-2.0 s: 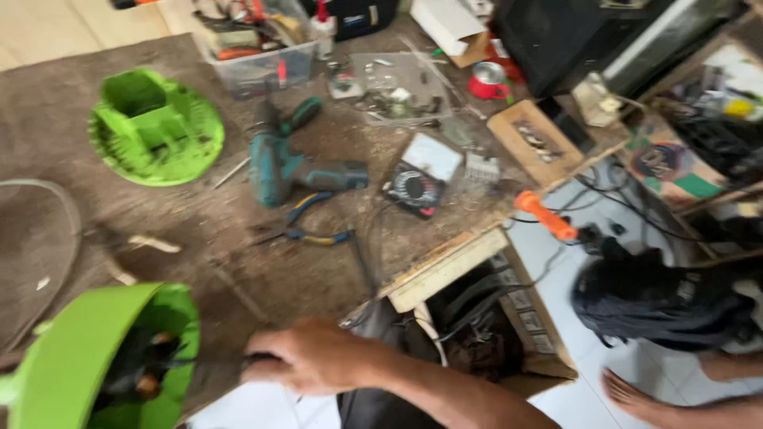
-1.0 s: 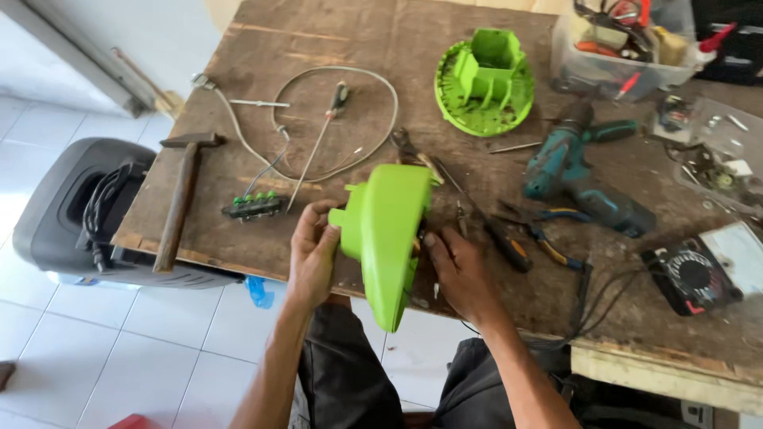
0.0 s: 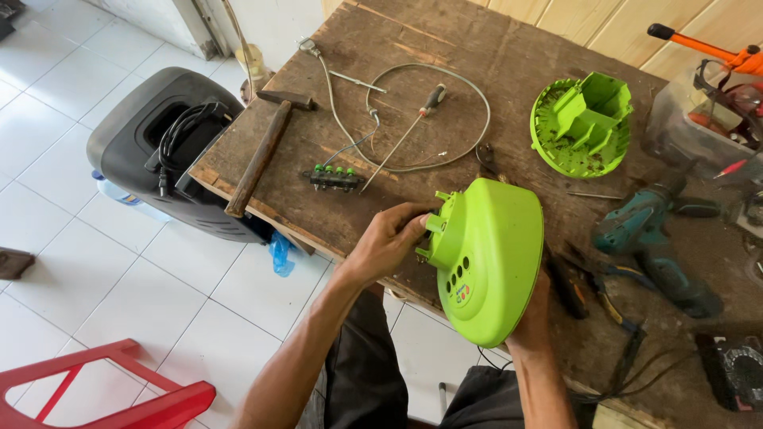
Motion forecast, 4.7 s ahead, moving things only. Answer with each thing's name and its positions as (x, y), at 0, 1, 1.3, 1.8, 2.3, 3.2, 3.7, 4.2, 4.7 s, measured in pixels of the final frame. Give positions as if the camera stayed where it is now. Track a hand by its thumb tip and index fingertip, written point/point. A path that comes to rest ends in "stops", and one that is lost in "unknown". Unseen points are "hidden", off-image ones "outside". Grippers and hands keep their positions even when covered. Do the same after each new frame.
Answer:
green blender motor housing: (486, 259) (503, 263) (497, 259) (498, 260) (499, 258) (496, 246) (501, 214) stops
small black round coupler: hidden hidden hidden hidden (447, 226) (411, 193) (413, 201) (436, 227) (575, 366)
left hand: (436, 227)/(442, 214) (433, 237)/(444, 207) (441, 230)/(450, 216) (439, 233)/(448, 213) (435, 236)/(447, 207) (401, 202)/(405, 192) (395, 203)/(403, 207) (391, 237)/(391, 237) (518, 362)/(514, 372)
right hand: (496, 257)/(481, 270) (526, 249)/(504, 263) (511, 258)/(494, 271) (513, 256)/(496, 268) (516, 257)/(499, 267) (511, 253)/(496, 261) (519, 232)/(502, 240) (593, 292)/(576, 285) (556, 372)/(546, 352)

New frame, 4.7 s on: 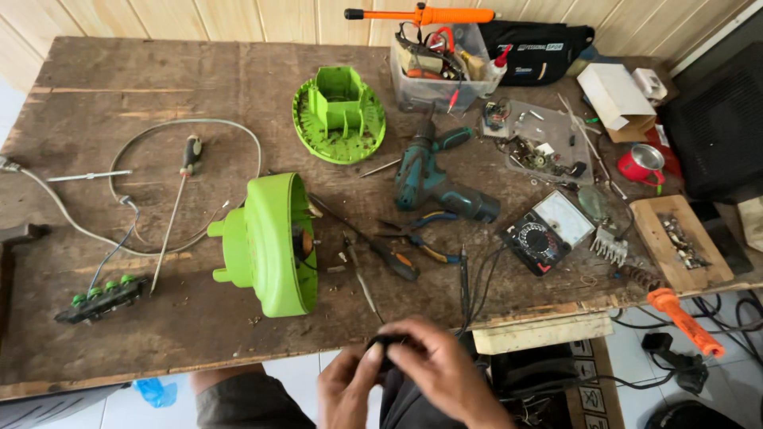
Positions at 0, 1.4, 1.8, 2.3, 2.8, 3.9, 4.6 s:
green blender motor housing: (272, 244) (275, 238) (283, 232) (298, 249) (324, 231) (328, 233) (334, 243)
small black round coupler: (386, 349) (535, 159) stops
left hand: (378, 357)/(381, 367) (291, 312)/(219, 230) (297, 310)/(246, 227) (259, 343)/(240, 227) (327, 242)/(314, 205) (271, 257)/(261, 230) (265, 273)/(267, 237)
right hand: (392, 354)/(381, 341) (345, 267)/(352, 233) (281, 290)/(302, 235) (300, 296)/(322, 246) (303, 279)/(329, 256) (324, 287)/(295, 262) (302, 281)/(296, 272)

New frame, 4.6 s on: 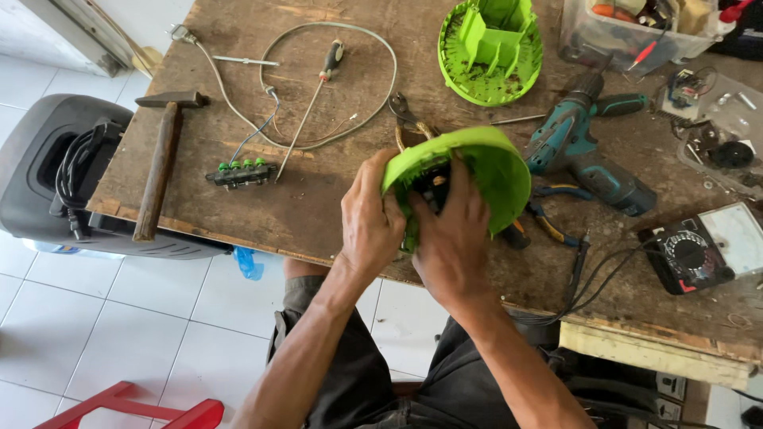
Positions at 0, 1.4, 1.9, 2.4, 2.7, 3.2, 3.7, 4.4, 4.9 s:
green blender motor housing: (455, 185) (404, 232) (403, 230) (403, 230) (403, 230) (403, 230) (403, 230) (415, 231) (416, 231)
long screwdriver with grey and white handle: (315, 97) (315, 97) (315, 97) (315, 97) (315, 97) (310, 93) (337, 51) (532, 181) (530, 187)
left hand: (385, 194)/(399, 157) (427, 331)/(429, 312) unknown
right hand: (415, 213)/(413, 202) (571, 210)/(595, 157) (522, 216)/(539, 197) (536, 238)/(543, 225) (560, 215)/(569, 198) (540, 227)/(546, 211) (544, 206)/(572, 147) (555, 155)/(551, 170) (549, 160)/(548, 181)

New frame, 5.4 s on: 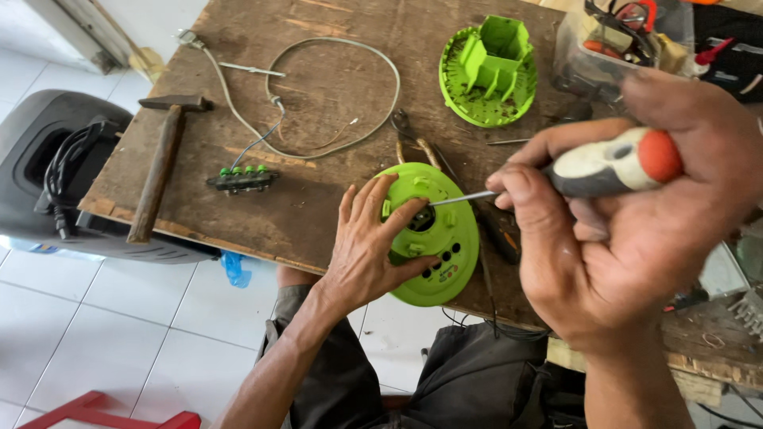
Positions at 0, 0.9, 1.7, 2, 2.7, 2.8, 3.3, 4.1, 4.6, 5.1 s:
green blender motor housing: (424, 234) (430, 228) (413, 249) (433, 235) (424, 225) (415, 222) (414, 249) (433, 242) (427, 244) (427, 245)
long screwdriver with grey and white handle: (525, 187) (542, 104) hidden hidden (589, 101) (571, 94) (547, 99) (533, 179) (582, 171) (505, 199)
left hand: (439, 264)/(424, 208) (442, 258)/(432, 194) (417, 198)/(405, 207) (421, 216)/(415, 167) (435, 207)/(457, 197) (438, 206)/(449, 205) (425, 224)/(425, 225) (450, 269)/(398, 191) (435, 274)/(396, 199) (433, 237)/(410, 208)
right hand: (519, 161)/(642, 117) (548, 59)/outside (657, 24)/outside outside/(748, 31) (717, 42)/(651, 37) (704, 39)/(635, 39) (690, 24)/(612, 54) (642, 161)/(598, 130) (690, 218)/(687, 202) (526, 247)/(524, 235)

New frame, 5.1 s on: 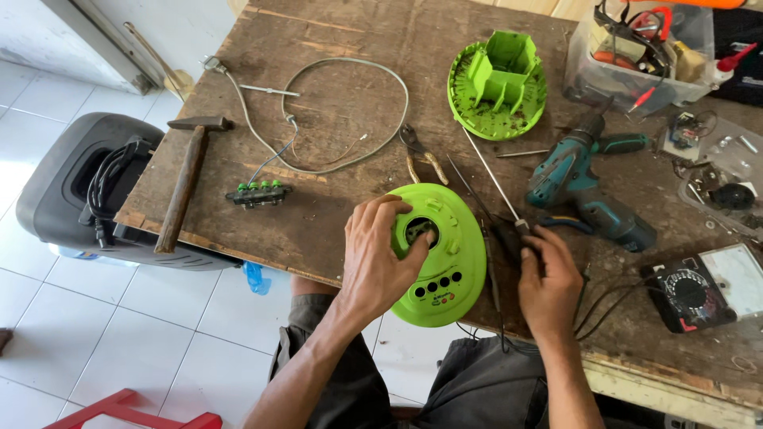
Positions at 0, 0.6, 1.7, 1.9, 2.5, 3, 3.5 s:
green blender motor housing: (429, 254) (428, 254) (409, 255) (403, 247) (405, 239) (397, 235) (389, 232)
small white bottle with red nozzle: (719, 73) (719, 73) (719, 73) (719, 73) (719, 73) (727, 66) (677, 116)
left hand: (433, 246)/(411, 218) (447, 293)/(390, 205) (414, 287)/(399, 199) (410, 289)/(383, 202) (417, 272)/(379, 193) (356, 236)/(356, 215) (424, 273)/(369, 192)
right hand: (530, 257)/(528, 245) (474, 281)/(487, 252) (425, 307)/(468, 275) (420, 320)/(452, 285) (671, 153)/(687, 145) (701, 67)/(729, 45) (657, 142)/(672, 134)

